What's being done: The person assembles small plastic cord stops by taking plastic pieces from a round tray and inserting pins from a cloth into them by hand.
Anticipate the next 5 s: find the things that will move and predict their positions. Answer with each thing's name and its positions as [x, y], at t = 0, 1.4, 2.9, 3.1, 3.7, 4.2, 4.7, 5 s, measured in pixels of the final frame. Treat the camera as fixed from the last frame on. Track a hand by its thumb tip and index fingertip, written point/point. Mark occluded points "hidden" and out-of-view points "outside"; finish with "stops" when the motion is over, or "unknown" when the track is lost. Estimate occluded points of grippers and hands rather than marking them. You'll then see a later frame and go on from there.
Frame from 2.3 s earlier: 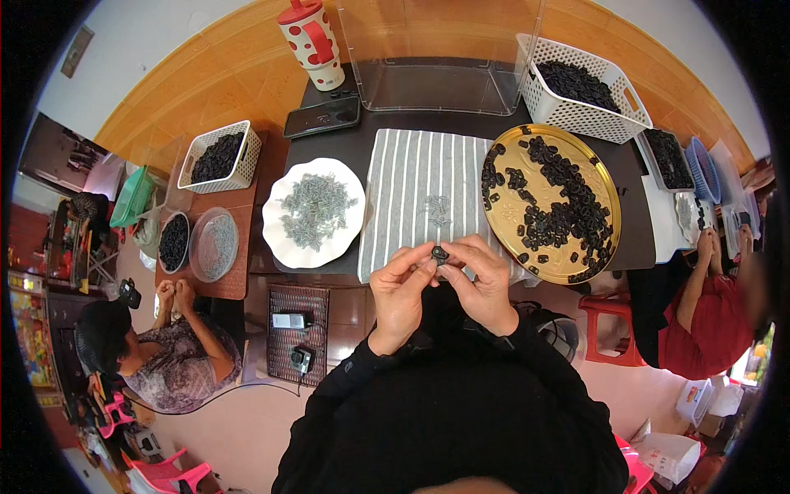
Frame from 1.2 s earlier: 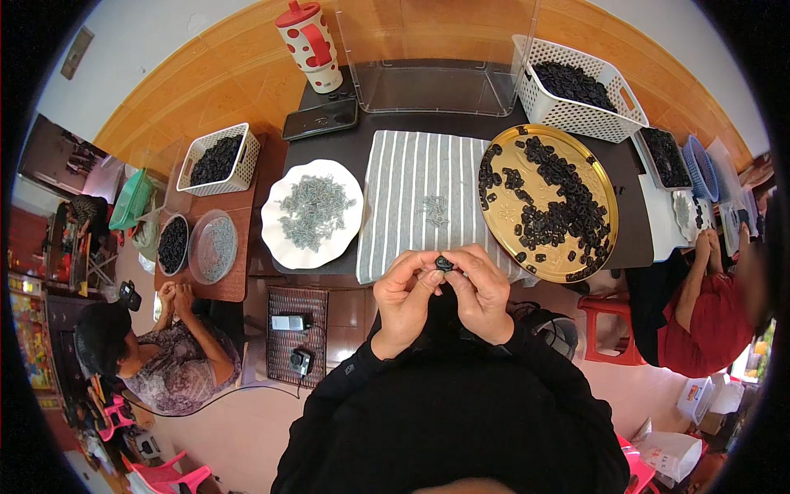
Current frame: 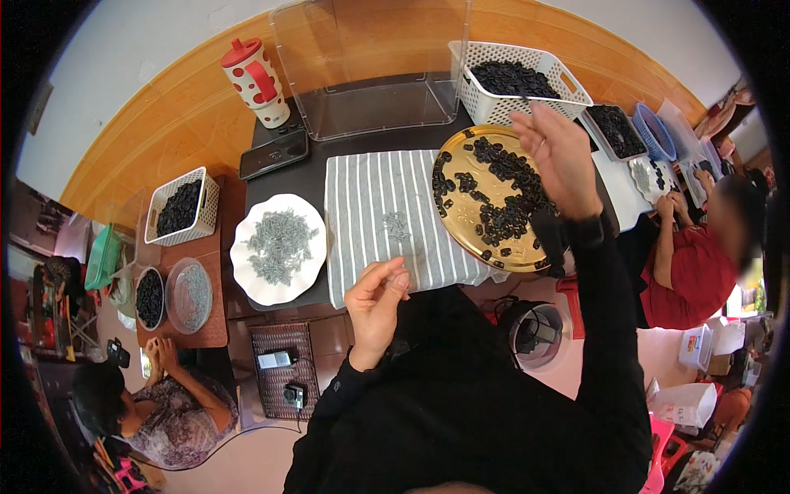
left hand: [407, 279]/[405, 259] [407, 266]/[408, 252] [433, 262]/[436, 240] stops
right hand: [530, 130]/[521, 130] [499, 201]/[496, 194] [448, 249]/[444, 248] [445, 248]/[443, 249] [445, 250]/[442, 252] [444, 255]/[443, 259] [450, 252]/[446, 249] [448, 256]/[450, 257]

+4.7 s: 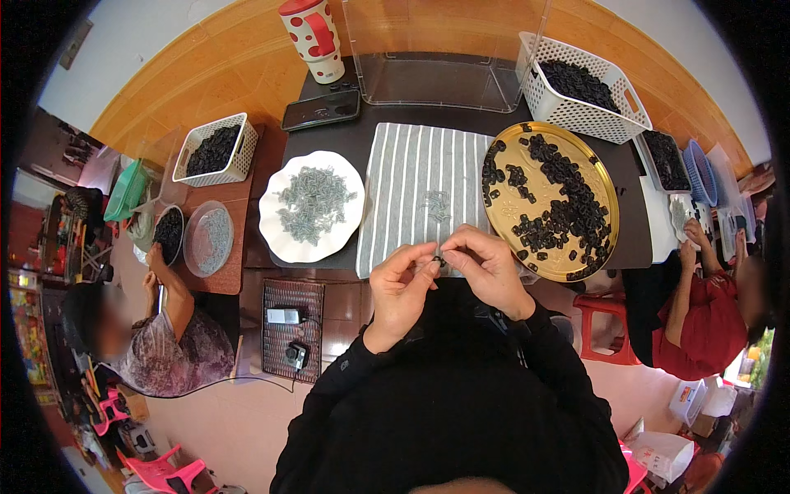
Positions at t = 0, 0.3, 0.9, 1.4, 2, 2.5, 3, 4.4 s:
black plastic cord stop base: [438, 259] [438, 261] [389, 273] [371, 273] [358, 276] [354, 274] [370, 278] [371, 277]
black plastic cord stop cap: hidden hidden hidden hidden [393, 243] [384, 254] [384, 253] [372, 265]
left hand: [436, 265]/[437, 244] [435, 265]/[435, 242] [385, 278]/[383, 256] [370, 278]/[368, 258] [355, 281]/[352, 261] [352, 280]/[348, 261] [370, 283]/[365, 260] [371, 283]/[365, 260]
right hand: [450, 252]/[446, 249] [447, 256]/[450, 257] [413, 265]/[412, 253] [469, 245]/[464, 238] [408, 256]/[405, 253] [407, 248]/[395, 245] [391, 251]/[387, 250] [382, 262]/[380, 261]

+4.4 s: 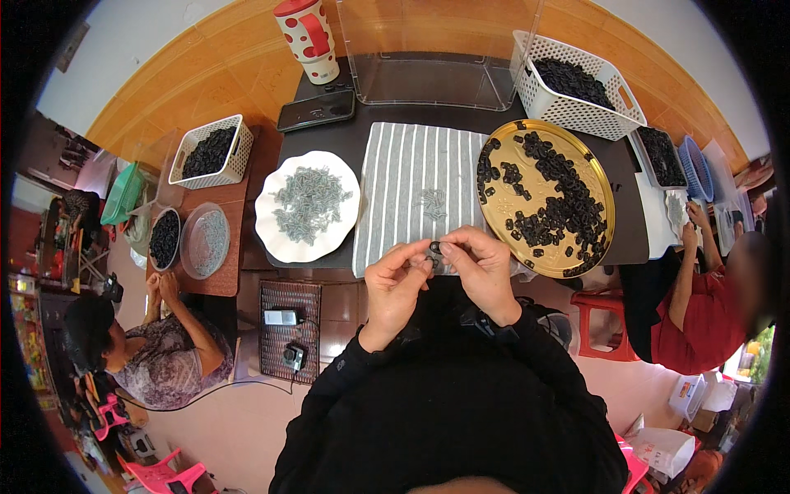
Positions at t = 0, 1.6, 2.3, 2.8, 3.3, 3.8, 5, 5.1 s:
left hand: [429, 264]/[430, 240] [437, 269]/[436, 249] [406, 277]/[412, 251] outside outside/[333, 493] [441, 311]/[447, 299] [406, 243]/[407, 219] [402, 247]/[405, 221]
right hand: [446, 246]/[444, 245] [451, 264]/[447, 250] [584, 124]/[576, 118] [537, 166]/[542, 149] [517, 160]/[512, 150] [515, 167]/[515, 162] [459, 201]/[456, 199] [459, 203]/[456, 198]

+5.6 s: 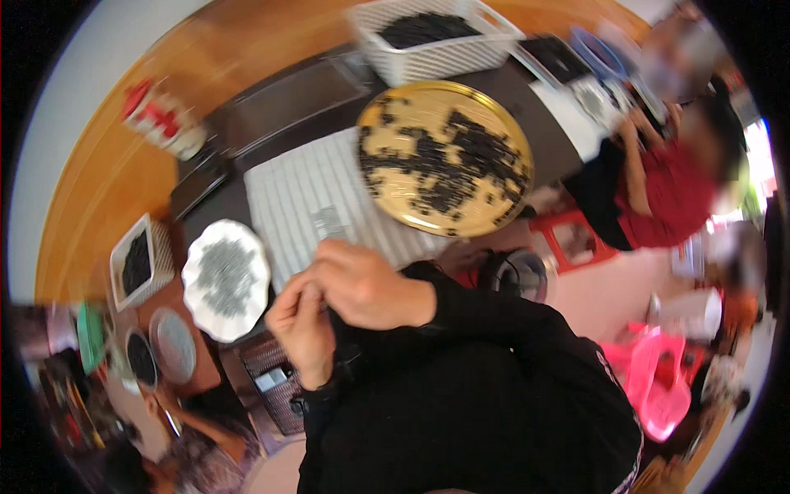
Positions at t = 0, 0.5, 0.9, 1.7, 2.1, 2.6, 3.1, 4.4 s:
black plastic cord stop cap: hidden hidden hidden [319, 264] [336, 258] stops
small metal spring pin: hidden hidden hidden hidden hidden [413, 276] [432, 234] [357, 262]
left hand: [314, 287]/[314, 273] [318, 290]/[316, 286] [321, 279]/[321, 280] [321, 274]/[306, 260] [327, 264]/[325, 250] [406, 209]/[409, 195] [404, 208]/[406, 202] [349, 268]/[349, 254]
right hand: [327, 287]/[317, 280] [346, 301]/[346, 286] [348, 291]/[350, 277] [367, 263]/[367, 260] [370, 259]/[371, 257] [420, 277]/[422, 271] [438, 242]/[440, 236] [363, 259]/[361, 255]

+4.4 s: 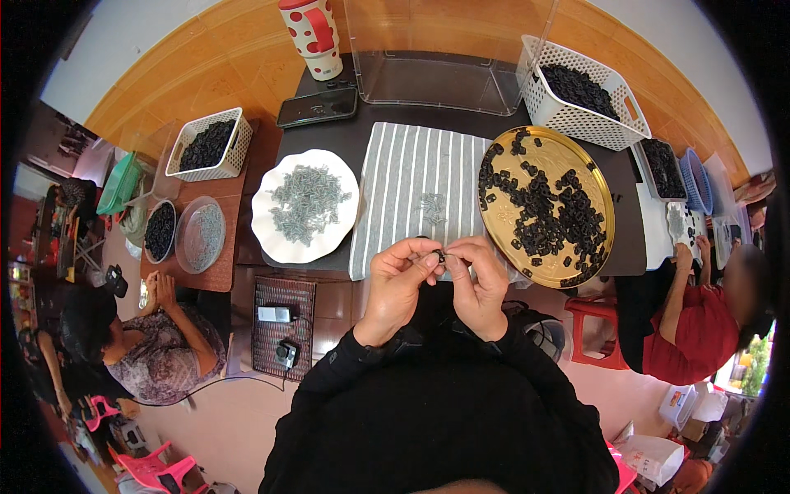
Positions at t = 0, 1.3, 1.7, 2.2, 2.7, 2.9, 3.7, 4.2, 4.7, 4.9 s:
black plastic cord stop cap: [422, 237] hidden [435, 254] [431, 255] [450, 240] [443, 243] [442, 247] [437, 246] [459, 234] [462, 235]
black plastic cord stop base: [441, 256] [399, 252] [400, 251] [405, 253] [430, 258] [435, 258] [435, 260] [434, 255] [423, 253] [418, 252]
left hand: [434, 257]/[440, 245] [396, 255]/[397, 236] [397, 254]/[400, 238] [402, 256]/[405, 241] [426, 263]/[429, 247] [430, 261]/[433, 246] [425, 261]/[428, 248] [430, 260]/[429, 244] [412, 255]/[420, 243] [413, 266]/[417, 250]
right hand: [452, 255]/[453, 251] [427, 249]/[427, 238] [454, 256]/[447, 251] [436, 260]/[440, 255] [458, 244]/[454, 233] [456, 246]/[454, 235] [449, 252]/[449, 240] [446, 254]/[445, 243] [464, 242]/[466, 232] [467, 243]/[469, 233]

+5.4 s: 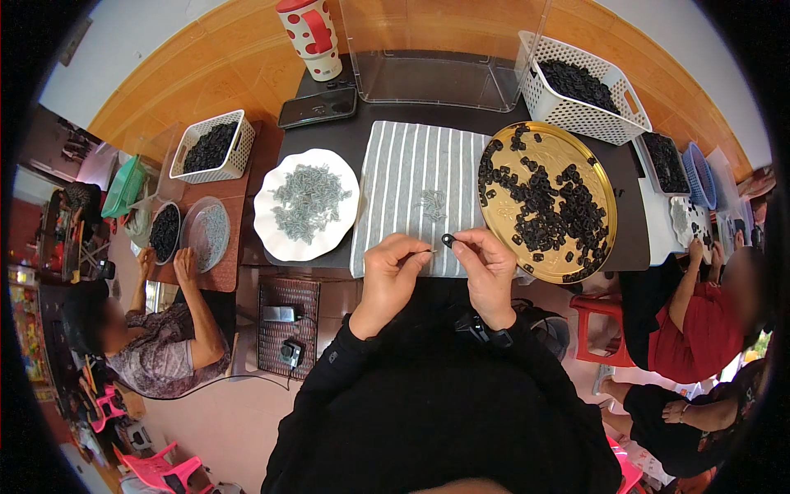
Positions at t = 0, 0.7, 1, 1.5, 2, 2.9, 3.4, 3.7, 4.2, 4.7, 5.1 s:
black plastic cord stop cap: [448, 240] [442, 244] [439, 247] [440, 254] [440, 256] [445, 272] [445, 265] hidden hidden hidden hidden
black plastic cord stop base: [428, 251] [434, 251] [437, 253] [440, 258] [440, 260] [444, 274] [445, 268] hidden hidden hidden hidden
left hand: [424, 256]/[426, 242] [435, 260]/[436, 237] [437, 261]/[438, 237] [437, 268]/[439, 242] [433, 268]/[435, 243] [440, 281]/[439, 260] [441, 276]/[443, 255] [426, 271]/[427, 238] [421, 262]/[427, 257] [437, 267]/[443, 261] [440, 268]/[445, 263]
right hand: [455, 245]/[455, 237] [450, 248]/[449, 241] [449, 251]/[448, 246] [450, 255]/[448, 250] [442, 271]/[443, 249] [449, 277]/[450, 261] [450, 273]/[453, 258] [539, 196]/[535, 180] [551, 233]/[554, 219] [539, 212]/[538, 199] [528, 214]/[533, 206]

